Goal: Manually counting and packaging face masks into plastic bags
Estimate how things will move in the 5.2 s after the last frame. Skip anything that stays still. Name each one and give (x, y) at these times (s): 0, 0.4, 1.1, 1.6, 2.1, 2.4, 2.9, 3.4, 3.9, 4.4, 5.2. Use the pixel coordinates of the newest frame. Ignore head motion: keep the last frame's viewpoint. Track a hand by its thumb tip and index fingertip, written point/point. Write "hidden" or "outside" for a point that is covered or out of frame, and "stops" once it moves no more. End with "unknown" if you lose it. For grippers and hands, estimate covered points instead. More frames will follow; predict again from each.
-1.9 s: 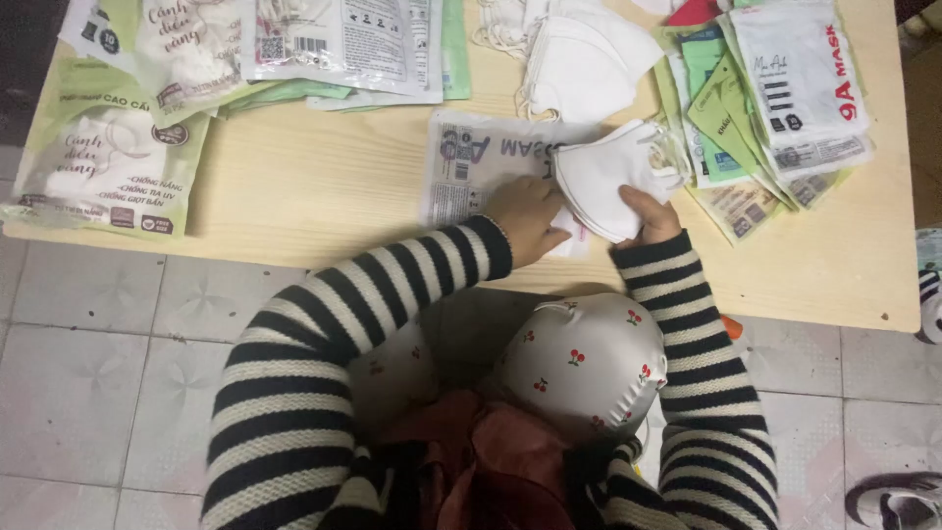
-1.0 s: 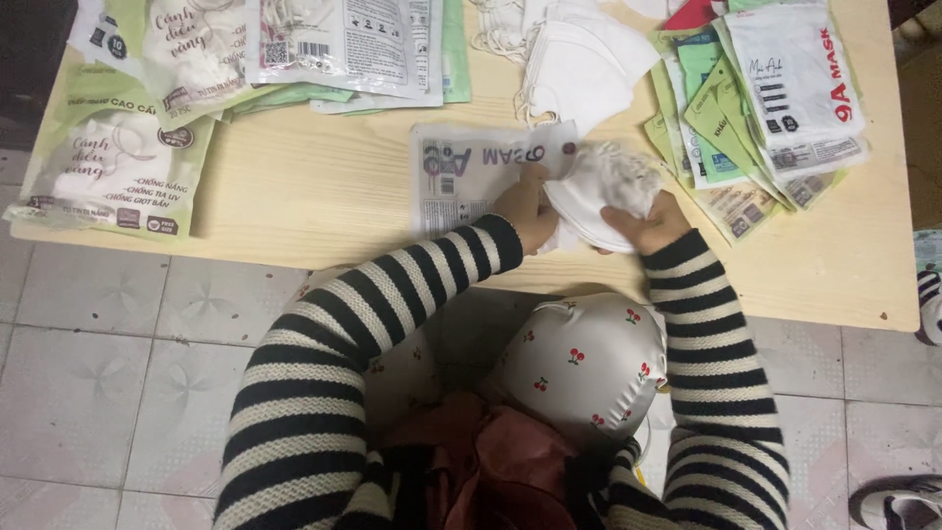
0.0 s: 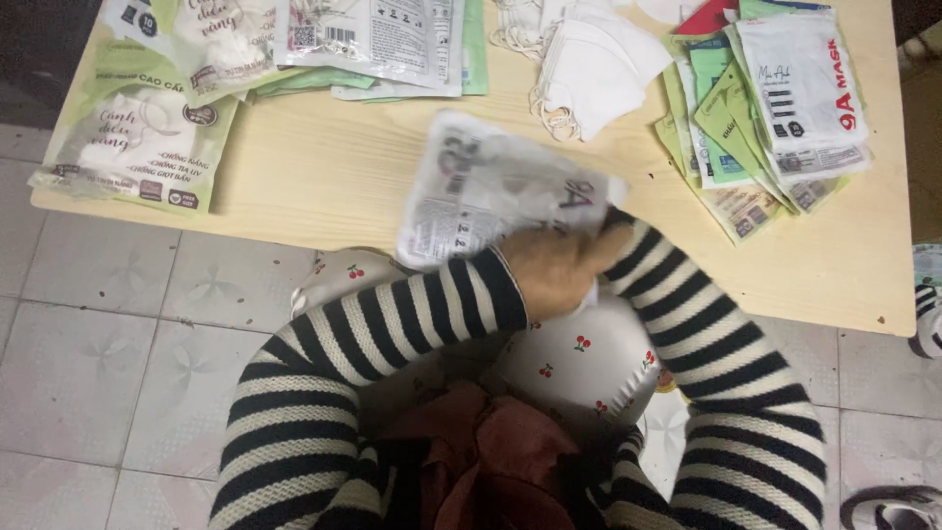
clear 9A mask plastic bag: (508, 199) (526, 222) (81, 138) (220, 42) (252, 37) stops
stack of white face masks: (523, 199) (504, 212) (60, 122) (222, 37) hidden hidden hidden hidden hidden hidden hidden
stack of white face masks: hidden hidden hidden hidden hidden (585, 80) (585, 80) (587, 86) (585, 88) (581, 94) (515, 163)
left hand: (595, 254)/(634, 218) (497, 240)/(461, 165) (67, 168)/(83, 134) (142, 28)/(163, 15) (252, 57)/(184, 59) (440, 106)/(428, 66) (512, 144)/(516, 136) (503, 144)/(508, 142) (504, 148)/(510, 147) (503, 151)/(506, 148) (492, 136)/(485, 154)
right hand: (573, 206)/(568, 204) (549, 195)/(541, 186) (524, 189)/(516, 179) (507, 226)/(498, 215) (598, 118)/(598, 115) (595, 98)/(633, 57) (609, 99)/(627, 86) (618, 88)/(624, 84) (586, 113)/(615, 85) (596, 113)/(611, 103) (582, 118)/(613, 83)

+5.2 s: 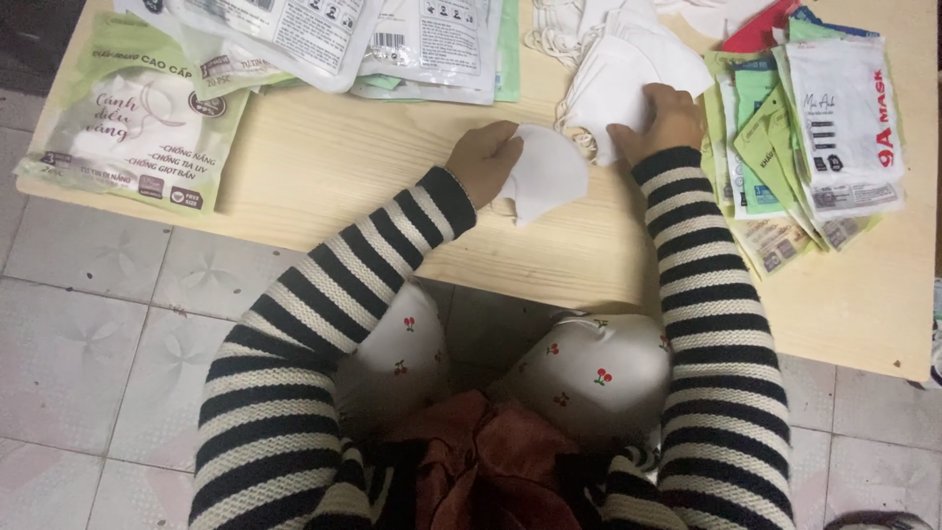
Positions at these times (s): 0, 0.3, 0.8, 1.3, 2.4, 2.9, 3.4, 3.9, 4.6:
stack of white face masks: (542, 171) (541, 172) (525, 155) (545, 166) (539, 168) (540, 163) (538, 173) (536, 171) (511, 164)
white face mask: (611, 85) (610, 93) (613, 108) (552, 162) hidden hidden hidden hidden hidden
white face mask: hidden hidden hidden hidden hidden hidden (606, 91) (610, 89) (565, 148)
left hand: (519, 139)/(509, 158) (520, 136)/(508, 160) (504, 121)/(492, 148) (512, 126)/(520, 127) (518, 127)/(530, 120) (517, 126)/(530, 122) (521, 134)/(535, 143) (521, 134)/(533, 143) (503, 115)/(517, 118)
right hand: (612, 125)/(648, 90) (617, 126)/(637, 101) (628, 109)/(634, 102) (554, 152)/(562, 152) (554, 137)/(564, 136) (556, 131)/(564, 138) (617, 119)/(664, 77) (619, 117)/(649, 95) (581, 142)/(589, 139)

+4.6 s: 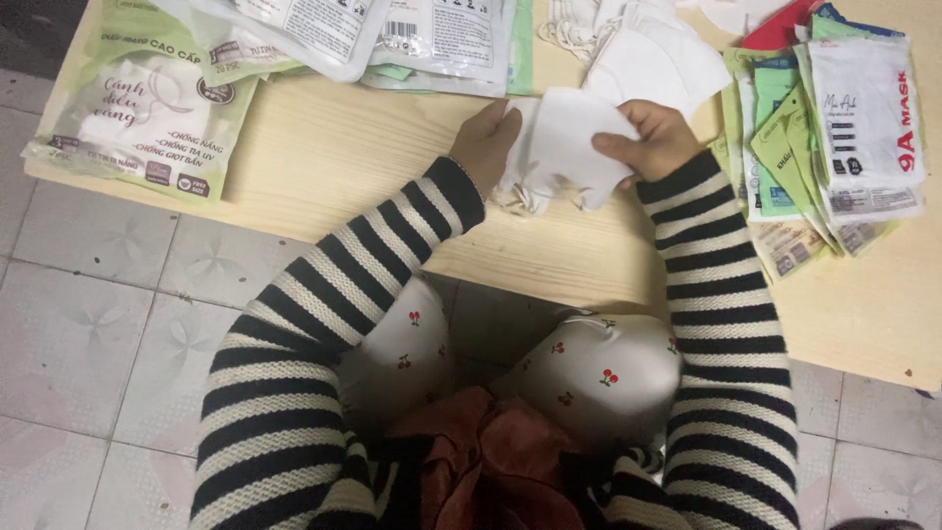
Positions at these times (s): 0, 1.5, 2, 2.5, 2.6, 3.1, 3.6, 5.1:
stack of white face masks: (521, 159) (535, 153) (553, 160) (553, 163) (554, 163) (551, 164) (557, 159) (557, 169)
white face mask: (630, 71) (633, 85) (560, 157) hidden hidden hidden hidden hidden
white face mask: hidden hidden (625, 76) (625, 76) (625, 82) (638, 69) (566, 153) hidden
left hand: (515, 109)/(528, 113) (513, 112)/(511, 136) (526, 115)/(530, 140) (527, 118)/(515, 146) (527, 120)/(503, 143) (526, 119)/(498, 142) (522, 112)/(536, 130) (529, 125)/(524, 149)
right hand: (594, 138)/(601, 135) (677, 61)/(691, 68) (571, 131)/(577, 126) (630, 109)/(687, 61) (630, 110)/(681, 68) (679, 71)/(684, 76) (592, 126)/(602, 133) (639, 107)/(692, 42)

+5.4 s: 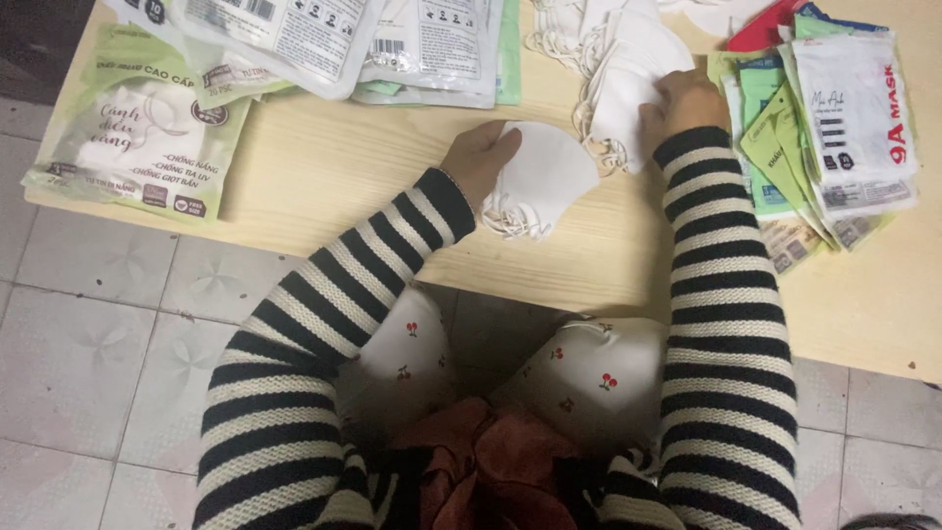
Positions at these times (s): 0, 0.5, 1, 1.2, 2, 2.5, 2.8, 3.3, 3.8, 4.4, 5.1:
white face mask: (630, 91) (604, 129) (552, 166) hidden hidden hidden hidden hidden hidden hidden hidden
white face mask: hidden hidden hidden hidden (628, 95) (628, 95) (625, 100) (614, 119) (553, 176) hidden hidden
white face mask: hidden hidden hidden hidden hidden hidden hidden hidden hidden (623, 94) (592, 153)
left hand: (516, 133)/(513, 155) (506, 123)/(517, 126) (528, 130)/(528, 122) (537, 126)/(527, 123) (518, 165)/(545, 153) (513, 161)/(539, 162) (510, 161)/(537, 161) (510, 128)/(525, 152) (524, 143)/(523, 167) (527, 153)/(491, 167) (512, 132)/(482, 156)
right hand: (647, 105)/(661, 86) (622, 111)/(626, 118) (554, 146)/(564, 149) (547, 154)/(557, 156) (621, 122)/(667, 92) (623, 119)/(667, 101) (645, 116)/(653, 109) (644, 115)/(665, 110) (570, 156)/(576, 148) (626, 121)/(663, 90) (613, 124)/(620, 112)

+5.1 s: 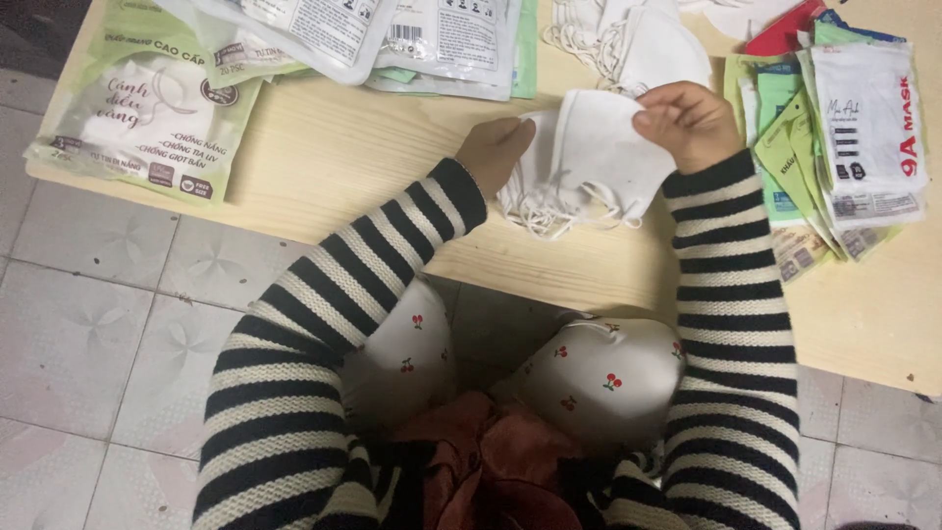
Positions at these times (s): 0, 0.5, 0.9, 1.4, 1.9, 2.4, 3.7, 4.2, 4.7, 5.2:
stack of white face masks: (537, 169) (565, 173) (538, 167) (562, 179) (563, 185) (560, 192) (548, 186) (557, 182) (550, 189) (557, 193)
white face mask: (609, 147) (584, 169) (619, 142) (574, 175) hidden hidden hidden hidden hidden hidden
small pile of white face masks: hidden hidden (653, 48) (653, 48) (652, 53) (616, 106) hidden (619, 98) stops
white face mask: hidden hidden hidden hidden hidden (619, 103) (629, 99) (573, 172) hidden hidden
left hand: (530, 123)/(498, 146) (541, 126)/(518, 157) (531, 120)/(498, 144) (539, 140)/(505, 156) (545, 145)/(536, 167) (539, 160)/(548, 154) (544, 128)/(544, 154) (541, 138)/(504, 155) (541, 149)/(510, 166) (541, 153)/(545, 145)
right hand: (632, 118)/(640, 106) (600, 135)/(606, 124) (643, 106)/(655, 106) (619, 102)/(625, 115) (641, 96)/(648, 82) (627, 107)/(660, 74) (657, 81)/(669, 85) (616, 125)/(609, 123) (620, 123)/(668, 79) (641, 98)/(655, 85)

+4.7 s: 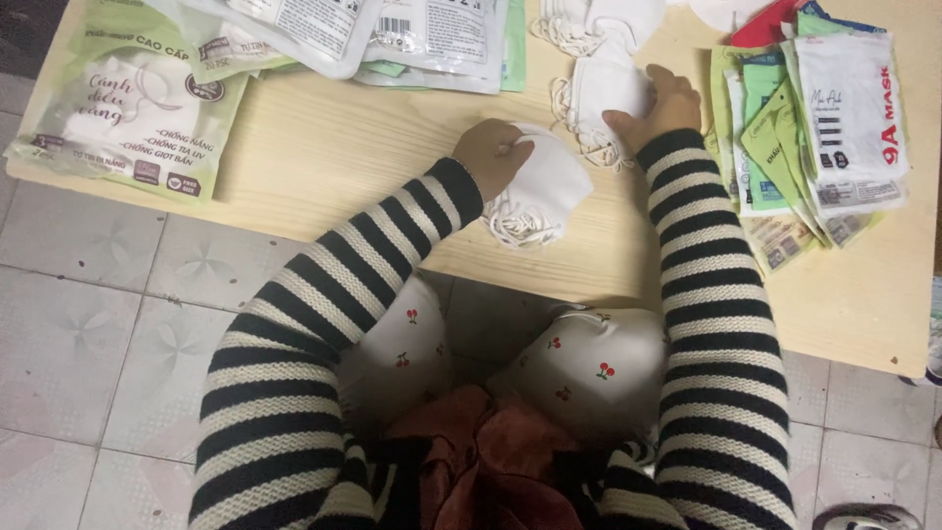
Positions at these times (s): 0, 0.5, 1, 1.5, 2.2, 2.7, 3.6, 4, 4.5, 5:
white face mask: (606, 96) (609, 93) (593, 138) (558, 156) hidden hidden hidden hidden hidden hidden
white face mask: hidden hidden hidden hidden (606, 83) (603, 92) (614, 129) (565, 157) (547, 164) hidden
left hand: (530, 141)/(500, 158) (531, 146)/(535, 137) (515, 115)/(517, 138) (523, 120)/(540, 130) (530, 121)/(546, 124) (519, 130)/(497, 150) (514, 126)/(497, 146) (518, 112)/(521, 107) (526, 126)/(522, 117) (519, 134)/(520, 147)
right hand: (608, 115)/(654, 71) (628, 90)/(642, 76) (613, 108)/(620, 110) (570, 123)/(578, 126) (607, 114)/(649, 62) (604, 115)/(638, 60) (618, 130)/(643, 122) (560, 173)/(573, 148) (549, 153)/(558, 133) (599, 115)/(651, 67)

